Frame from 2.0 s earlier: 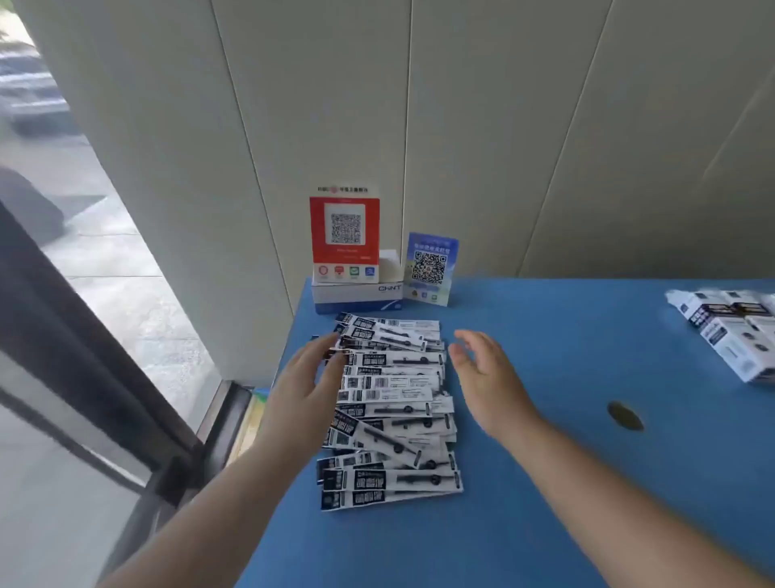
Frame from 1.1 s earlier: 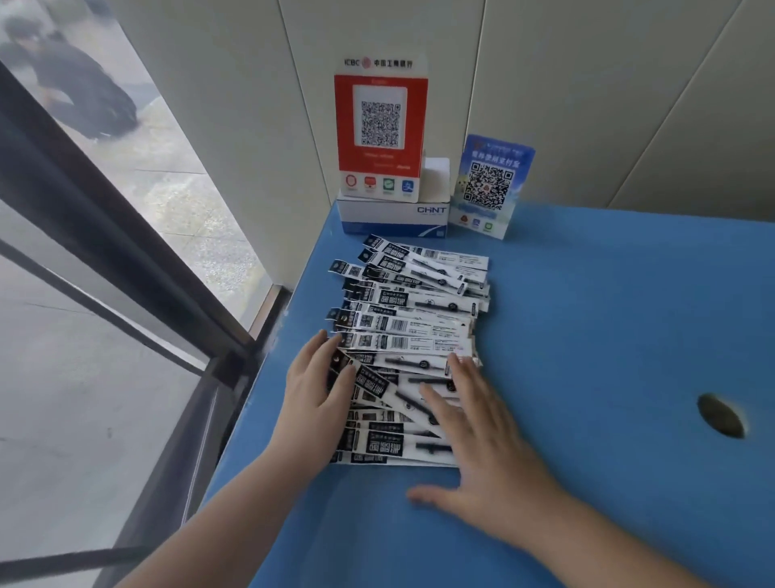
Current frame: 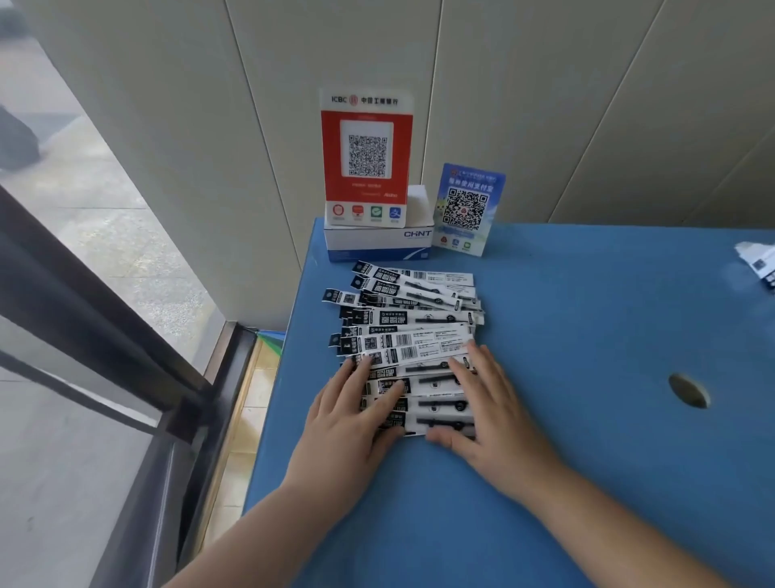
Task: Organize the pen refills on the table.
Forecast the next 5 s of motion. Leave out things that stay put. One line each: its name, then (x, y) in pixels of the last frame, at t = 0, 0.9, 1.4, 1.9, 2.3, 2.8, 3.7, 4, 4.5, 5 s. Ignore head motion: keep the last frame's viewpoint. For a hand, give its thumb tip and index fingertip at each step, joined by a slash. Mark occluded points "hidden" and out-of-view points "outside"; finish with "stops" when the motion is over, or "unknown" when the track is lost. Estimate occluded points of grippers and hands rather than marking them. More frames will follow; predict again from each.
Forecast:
large pile of packaged pen refills: (408, 347) (412, 361) (411, 365) (411, 362) (411, 370) (412, 368) (414, 356) (414, 354) (416, 353) (411, 335)
left hand: (400, 425)/(397, 382) (361, 287)/(350, 264) (383, 278)/(365, 252) (394, 289)/(377, 262) (405, 287)/(399, 268) (405, 290)/(404, 274) (413, 303)/(422, 293) (419, 308)/(417, 286) (415, 461)/(409, 383) (410, 424)/(416, 379)
right hand: (428, 426)/(447, 353) (465, 275)/(473, 262) (449, 269)/(458, 255) (448, 270)/(449, 256) (423, 288)/(418, 273) (425, 349)/(430, 294) (412, 406)/(421, 346) (415, 406)/(421, 342) (484, 396)/(483, 353) (506, 427)/(508, 379)

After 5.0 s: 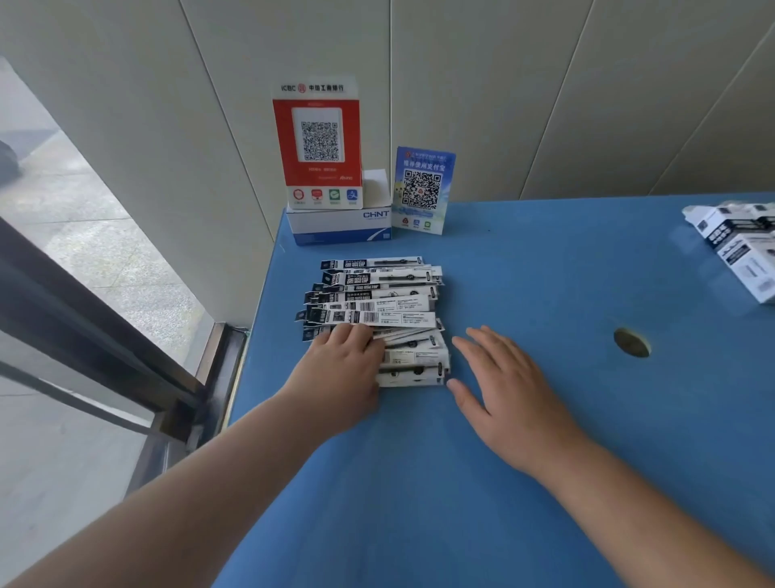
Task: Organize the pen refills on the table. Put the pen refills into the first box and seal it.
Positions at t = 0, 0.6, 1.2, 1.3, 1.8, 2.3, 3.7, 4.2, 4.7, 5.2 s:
bundle of packaged pen refills: (378, 364) (374, 368) (365, 372) (359, 376) (312, 384) (276, 391) (459, 384) (618, 402) (675, 360) (763, 353)
few packaged pen refills: hidden hidden hidden hidden (371, 341) (367, 335) (631, 383) outside outside outside
left hand: (371, 388)/(377, 348) (362, 382)/(374, 354) (350, 386)/(363, 370) (350, 394)/(357, 378) (296, 401)/(291, 399) (258, 406)/(246, 414) (454, 400)/(453, 405) (653, 423)/(651, 427) (729, 370)/(717, 366) outside
right hand: (453, 380)/(458, 339) (463, 377)/(463, 339) (483, 376)/(473, 347) (477, 377)/(467, 348) (392, 356)/(382, 352) (384, 360)/(372, 354) (594, 384)/(602, 401) outside outside outside

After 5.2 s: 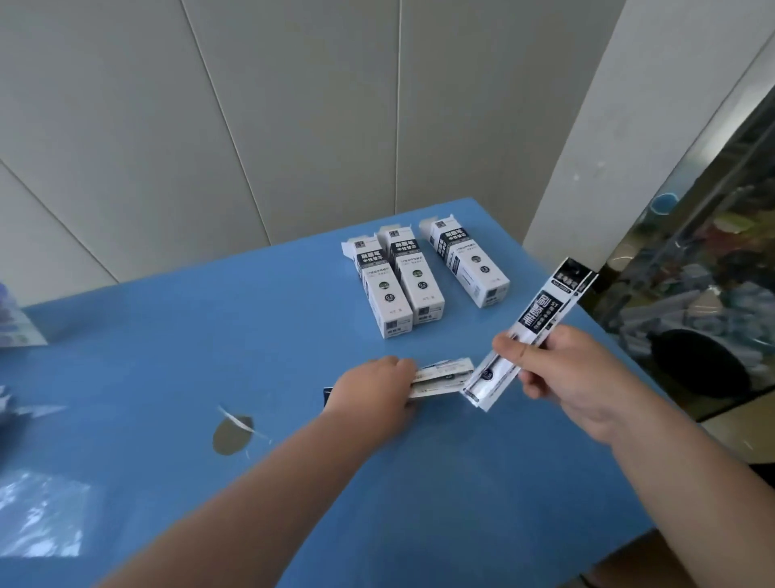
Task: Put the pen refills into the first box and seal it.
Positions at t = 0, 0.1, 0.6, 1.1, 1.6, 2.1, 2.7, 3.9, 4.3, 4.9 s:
bundle of packaged pen refills: (406, 383) (414, 372) (420, 382) stops
white and black refill box: (381, 289) (381, 289) (381, 289) (376, 289) (334, 264) (355, 358) (338, 349) (356, 356) (359, 356) (363, 352)
few packaged pen refills: (529, 333) (534, 317) (514, 291) (536, 294) (496, 260) (450, 239) (346, 307) hidden hidden hidden
few packaged pen refills: hidden hidden hidden hidden hidden hidden (410, 354) (437, 339) (439, 332) (454, 299)
left hand: (411, 393)/(405, 380) (431, 385)/(417, 365) (426, 357)/(394, 324) (391, 271)/(374, 286) (358, 287)/(318, 243) (371, 387)/(323, 328) (366, 382)/(307, 327) (387, 370)/(348, 339) (383, 374)/(344, 333) (384, 373)/(342, 326)
right hand: (491, 337)/(503, 351) (497, 321)/(510, 335) (486, 288)/(489, 302) (508, 290)/(508, 304) (466, 262)/(465, 272) (400, 264)/(397, 271) (423, 342)/(413, 324) (414, 340)/(452, 338) (420, 331)/(432, 338) (428, 302)/(431, 327)

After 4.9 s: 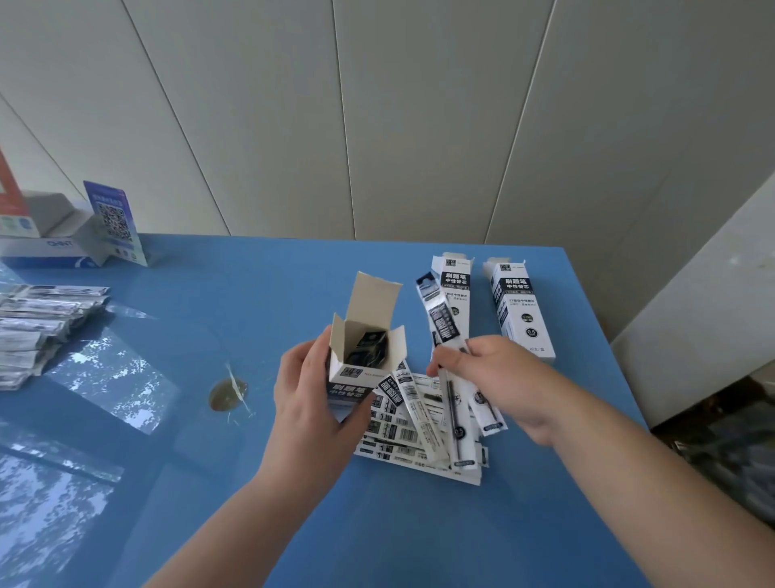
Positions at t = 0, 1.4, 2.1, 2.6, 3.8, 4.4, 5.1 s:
few packaged pen refills: (418, 412) (418, 412) (426, 405) (467, 301) hidden hidden hidden
few packaged pen refills: hidden hidden hidden hidden (415, 392) (418, 399) (442, 325)
right hand: (433, 347)/(427, 374) (412, 345)/(430, 350) (407, 402)/(430, 412) (453, 309)/(440, 313) (405, 417)/(416, 390) (440, 390)/(441, 404) (432, 340)/(429, 349)

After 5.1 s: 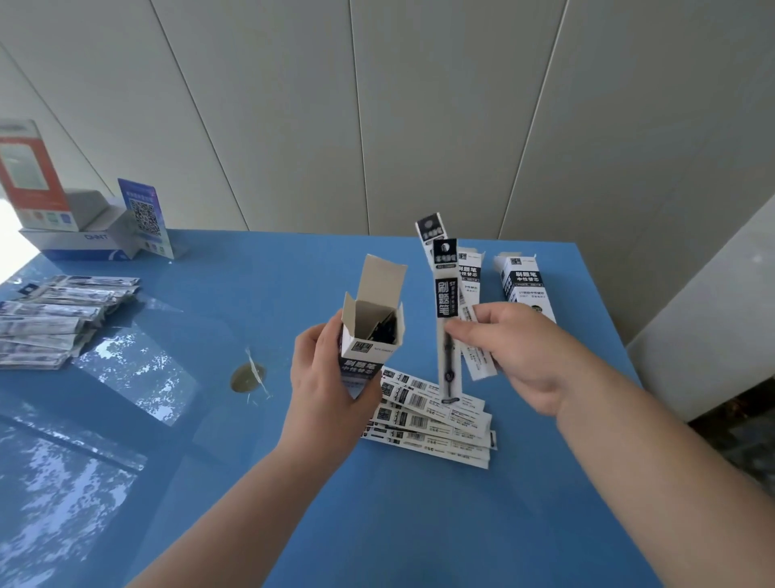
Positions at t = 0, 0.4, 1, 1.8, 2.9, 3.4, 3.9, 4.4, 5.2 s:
white and black refill box: (367, 348) (377, 352) (378, 352) (373, 348) (351, 354) (348, 362) (358, 362) (368, 367) (354, 371)
few packaged pen refills: (451, 310) (448, 249) (431, 243) (405, 289) hidden hidden hidden hidden hidden
few packaged pen refills: hidden hidden hidden hidden (418, 388) (429, 384) (449, 339) (458, 268) (370, 346)
left hand: (373, 377)/(352, 325) (378, 381)/(356, 319) (379, 382)/(352, 317) (377, 377)/(348, 314) (369, 376)/(352, 347) (367, 384)/(350, 362) (368, 387)/(349, 349) (373, 392)/(351, 339) (369, 396)/(347, 341)
right hand: (441, 324)/(438, 333) (432, 261)/(420, 274) (379, 288)/(395, 293) (384, 287)/(405, 307) (417, 410)/(438, 394) (433, 388)/(456, 407) (428, 355)/(429, 360) (431, 289)/(425, 299) (354, 322)/(348, 320)

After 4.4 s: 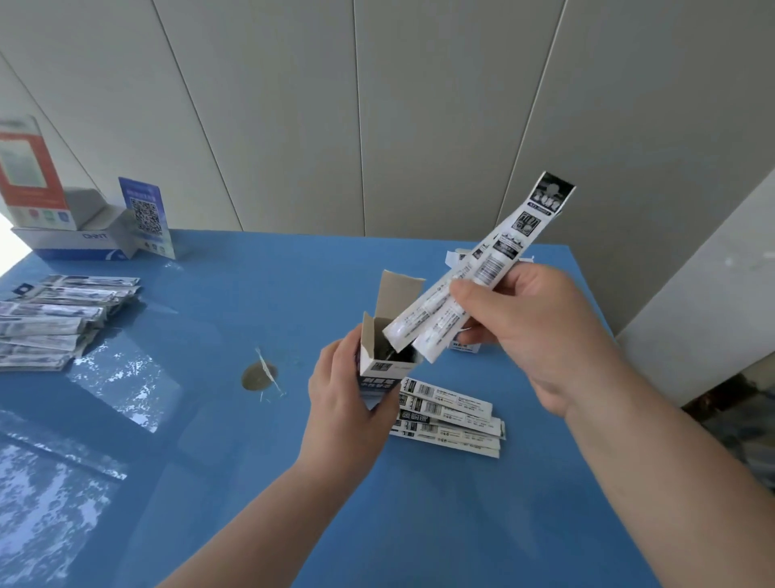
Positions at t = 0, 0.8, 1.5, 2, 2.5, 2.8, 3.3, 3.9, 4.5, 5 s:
white and black refill box: (386, 363) (374, 366) (357, 354) (377, 354) stops
few packaged pen refills: (481, 267) (389, 342) hidden hidden hidden hidden hidden hidden hidden hidden
few packaged pen refills: hidden hidden (428, 399) (448, 374) (463, 379) (495, 317) (465, 254) (421, 256) (391, 336) hidden
left hand: (391, 387)/(371, 335) (388, 390)/(368, 337) (376, 377)/(357, 357) (386, 381)/(371, 348) (385, 380)/(370, 346) (386, 382)/(371, 347) (386, 383)/(371, 346) (384, 385)/(369, 348) (387, 385)/(370, 337) (386, 383)/(370, 352)
right hand: (455, 286)/(449, 295) (384, 317)/(379, 315) (434, 403)/(447, 415) (447, 376)/(454, 384) (448, 376)/(466, 392) (466, 319)/(469, 324) (407, 279)/(406, 275) (380, 297)/(384, 297) (388, 315)/(391, 312) (430, 402)/(450, 416)

